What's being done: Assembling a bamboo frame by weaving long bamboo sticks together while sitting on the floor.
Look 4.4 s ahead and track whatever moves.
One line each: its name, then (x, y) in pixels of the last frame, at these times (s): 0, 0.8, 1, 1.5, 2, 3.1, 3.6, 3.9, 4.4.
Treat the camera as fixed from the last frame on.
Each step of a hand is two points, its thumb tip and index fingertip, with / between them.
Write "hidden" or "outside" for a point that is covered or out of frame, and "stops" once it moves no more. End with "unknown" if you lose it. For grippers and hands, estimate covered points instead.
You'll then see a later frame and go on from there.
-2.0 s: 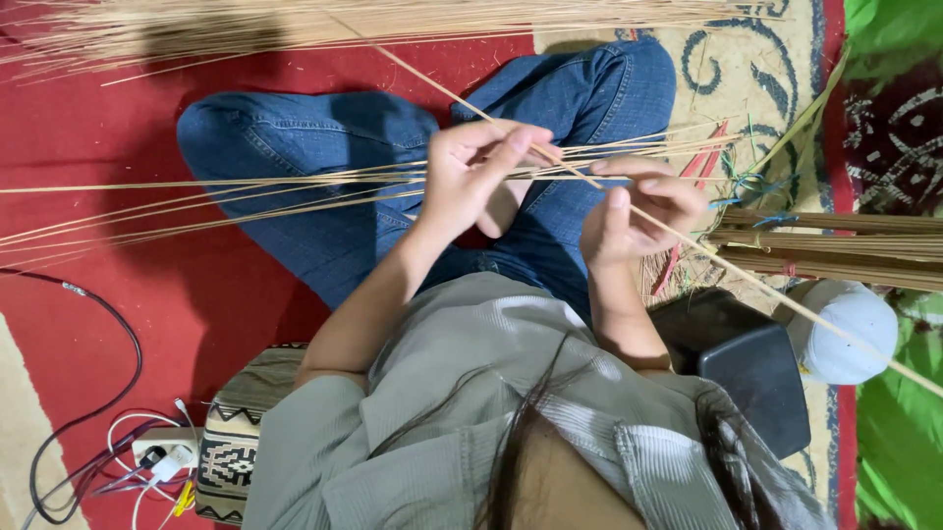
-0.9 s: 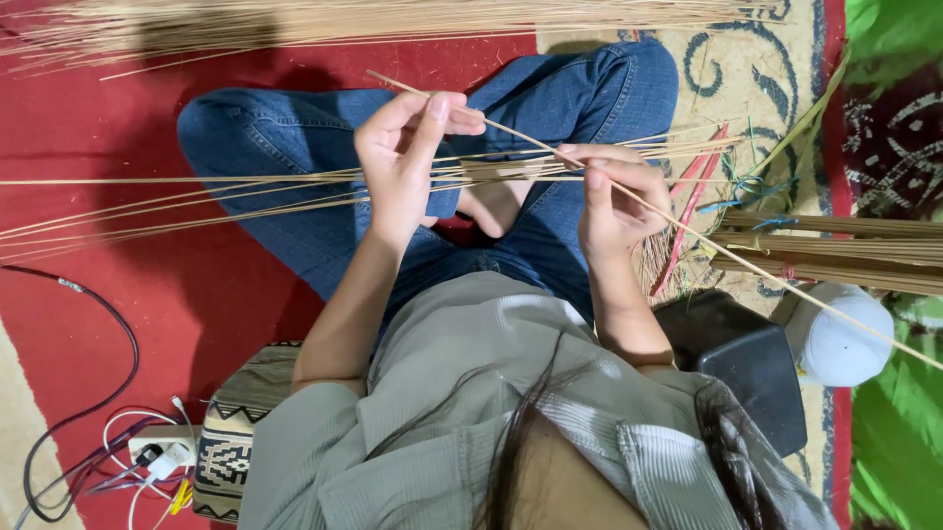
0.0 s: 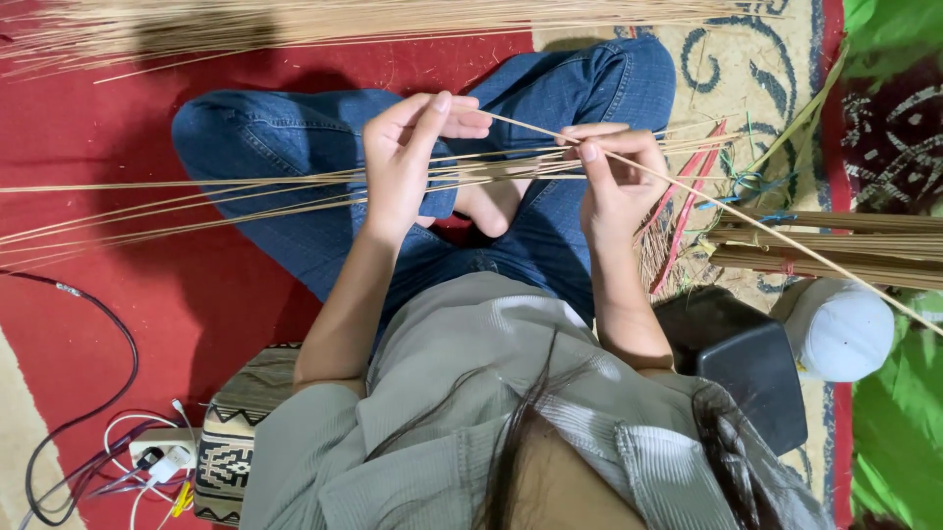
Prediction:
long thin bamboo stick: (700, 193) (707, 178) (708, 166) (692, 140) (689, 139) (546, 128) (493, 138) (496, 126) (511, 119)
left hand: (447, 95)/(477, 105) (453, 108)/(478, 107) (429, 99)/(463, 102) (392, 88)/(429, 96) (379, 84)/(416, 94) (400, 103)/(426, 90) (436, 134)/(472, 130) (417, 121)/(460, 115) (444, 114)/(473, 113)
right hand: (587, 142)/(599, 151) (598, 132)/(599, 137) (612, 128)/(614, 135) (656, 125)/(665, 138) (639, 118)/(650, 129) (623, 142)/(639, 139) (615, 132)/(616, 133) (598, 118)/(598, 129) (592, 110)/(595, 114)

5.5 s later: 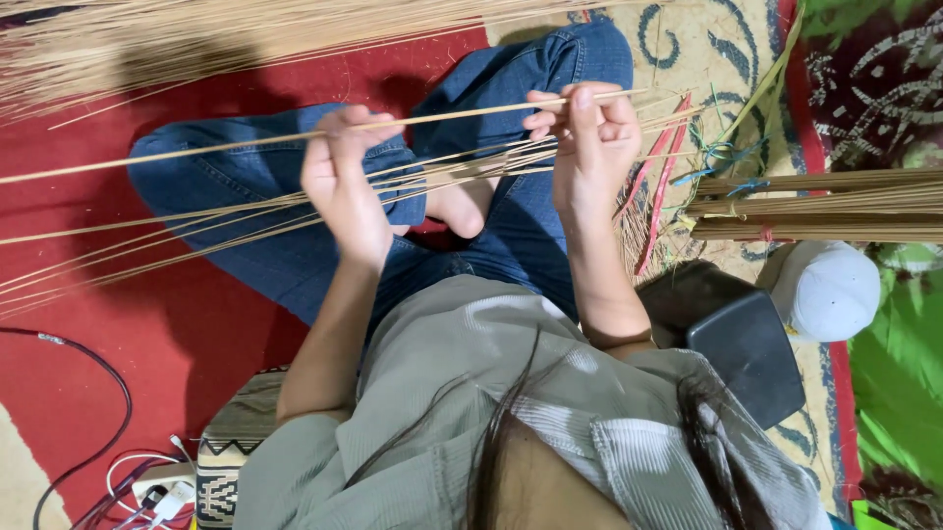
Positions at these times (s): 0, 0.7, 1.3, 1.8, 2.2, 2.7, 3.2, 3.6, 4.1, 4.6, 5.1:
long thin bamboo stick: (324, 134) (302, 141) (302, 145) (296, 148) (295, 149) (299, 143) (298, 143) (297, 142) (297, 137) (298, 145) (297, 149)
left hand: (356, 124)/(391, 129) (358, 124)/(391, 125) (347, 128)/(398, 140) (339, 128)/(390, 138) (327, 130)/(355, 134) (349, 131)/(381, 132) (351, 132)/(381, 133) (349, 131)/(379, 134) (345, 125)/(393, 135) (348, 129)/(384, 146) (350, 130)/(377, 136)
right hand: (581, 92)/(566, 95) (591, 113)/(564, 98) (570, 113)/(567, 109) (553, 118)/(553, 122) (566, 113)/(538, 114) (568, 118)/(563, 94) (574, 121)/(562, 109) (582, 119)/(564, 115) (570, 124)/(555, 96) (563, 123)/(557, 111) (563, 121)/(558, 105)

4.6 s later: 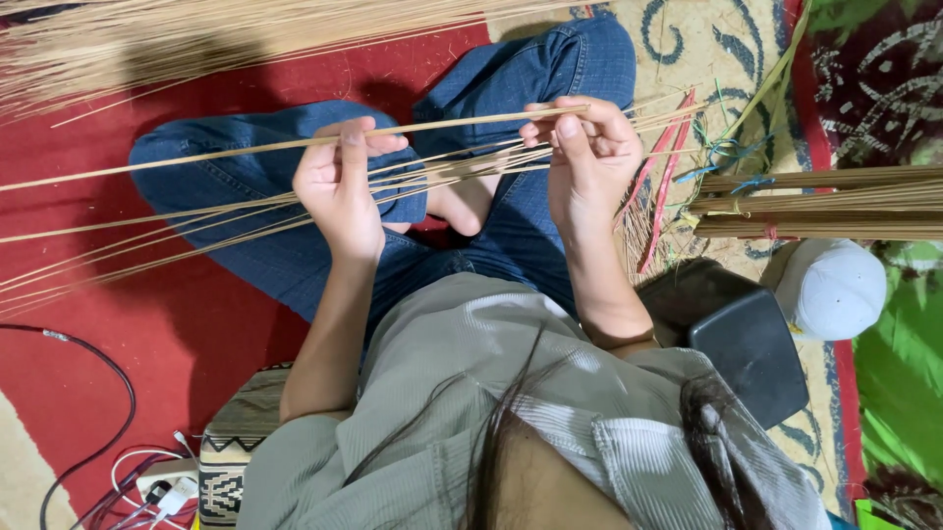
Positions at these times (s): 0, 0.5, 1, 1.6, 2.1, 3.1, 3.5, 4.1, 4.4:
long thin bamboo stick: (298, 143) (297, 146) (296, 147) (299, 150) (301, 151) (336, 123) (394, 135) (398, 156) (390, 181)
left hand: (348, 126)/(385, 143) (350, 127)/(377, 133) (349, 128)/(378, 139) (351, 130)/(379, 136) (358, 131)/(388, 139) (327, 117)/(365, 120) (404, 133)/(413, 124) (344, 162)/(332, 157) (369, 189)/(361, 189)
right hand: (564, 120)/(559, 107) (565, 117)/(560, 101) (573, 112)/(559, 100) (580, 113)/(566, 101) (590, 108)/(571, 101) (653, 71)/(658, 55) (579, 99)/(609, 75) (645, 114)/(642, 106) (604, 152)/(603, 142)

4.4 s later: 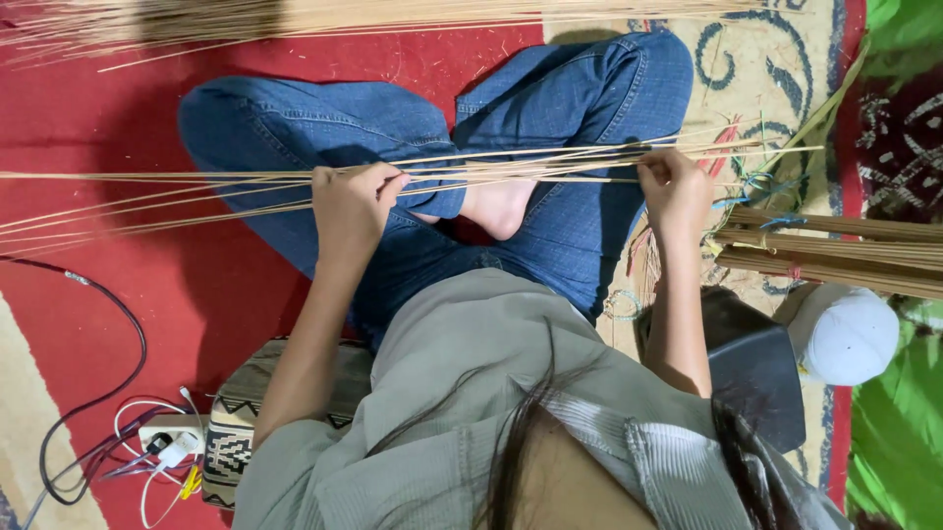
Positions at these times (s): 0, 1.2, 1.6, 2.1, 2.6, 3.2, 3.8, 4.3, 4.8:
long thin bamboo stick: hidden (458, 10) (463, 2) (494, 30) (508, 63) (444, 73) (397, 93) (394, 97) (395, 101)
left hand: (407, 176)/(399, 176) (431, 27)/(432, 28) (428, 6)/(421, 1) (411, 39)/(400, 34) (455, 64)/(413, 27) (382, 64)/(381, 62) (468, 94)/(471, 95) (460, 101)/(449, 100) (456, 104)/(441, 106)
right hand: (643, 169)/(643, 160) (520, 16)/(518, 23) (518, 2)/(530, 2) (698, 4)/(717, 16) (645, 63)/(660, 61) (693, 89)/(700, 81) (649, 116)/(651, 100) (668, 126)/(648, 106) (676, 122)/(638, 99)

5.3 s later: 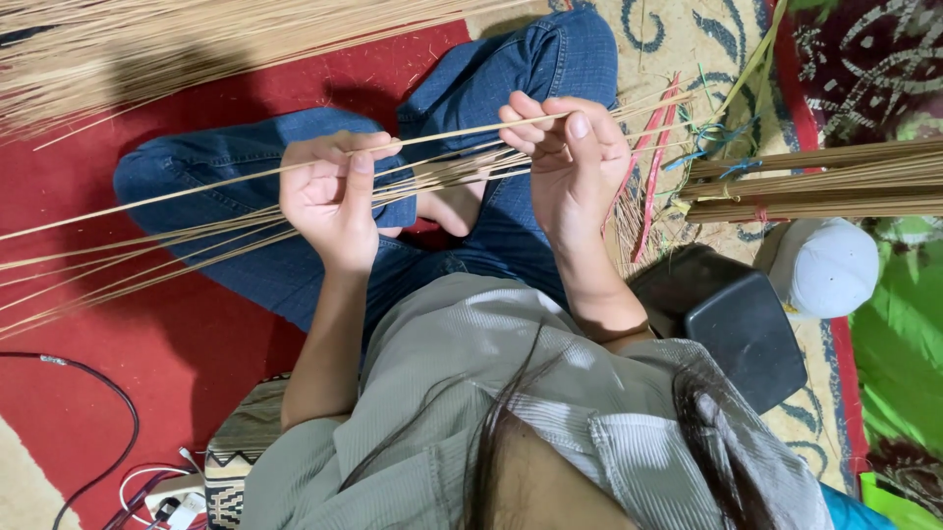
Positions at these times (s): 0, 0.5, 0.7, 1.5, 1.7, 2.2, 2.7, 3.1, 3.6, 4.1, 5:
long thin bamboo stick: (292, 168) (293, 171) (293, 171) (310, 122) (362, 125) (473, 108) (483, 109) (524, 136) (538, 148) (600, 117) (604, 100)
left hand: (363, 149)/(349, 158) (361, 153)/(346, 163) (365, 152)/(348, 162) (321, 129)/(331, 126) (373, 126)/(384, 114) (318, 115)/(361, 117) (320, 112)/(340, 98) (430, 132)/(449, 116) (431, 135)/(453, 126) (382, 123)/(403, 110) (305, 116)/(328, 94)
right hand: (573, 117)/(545, 106) (569, 125)/(546, 109) (577, 115)/(546, 105) (686, 57)/(669, 36) (618, 69)/(603, 67) (745, 90)/(734, 69) (732, 129)/(724, 119) (579, 145)/(597, 148) (576, 148)/(597, 158) (616, 111)/(635, 112) (587, 90)/(605, 92)

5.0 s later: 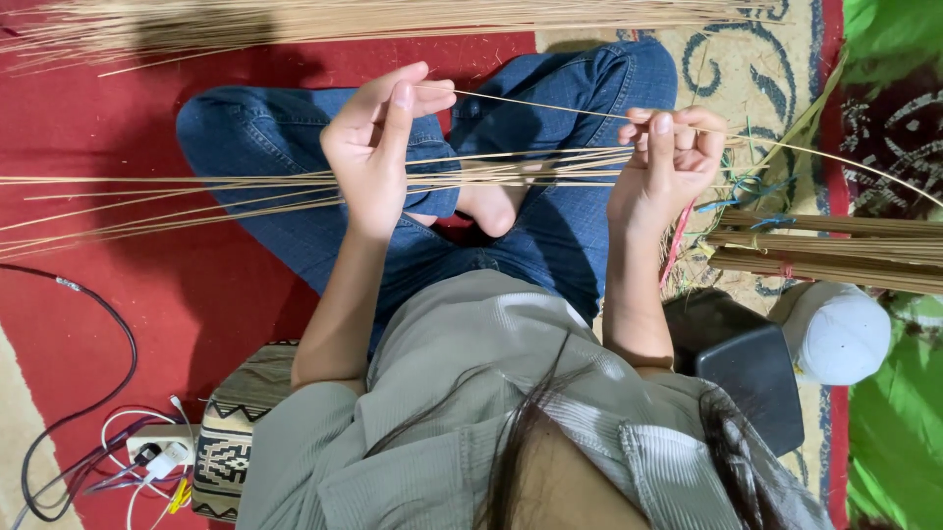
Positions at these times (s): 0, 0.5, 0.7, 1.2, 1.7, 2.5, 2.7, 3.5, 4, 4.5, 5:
long thin bamboo stick: (685, 127) (695, 134) (640, 128) (572, 120) (540, 94) (502, 91) (502, 123) (421, 122) (407, 106) (547, 65) (461, 126)
left hand: (405, 87)/(428, 71) (474, 138)/(478, 78) (491, 123)/(513, 124) (438, 99)/(454, 93) (355, 73)/(370, 59) (391, 79)/(387, 60) (499, 126)/(508, 113) (482, 118)/(484, 100) (455, 105)/(388, 59) (354, 63)/(225, 52) (472, 126)/(482, 122)
right hand: (662, 116)/(678, 121) (629, 116)/(644, 119) (604, 119)/(616, 122) (632, 119)/(650, 124) (669, 110)/(688, 118) (653, 98)/(672, 104) (593, 111)/(610, 114) (608, 106)/(614, 107) (654, 104)/(694, 89) (751, 101)/(843, 122) (720, 106)/(759, 104)

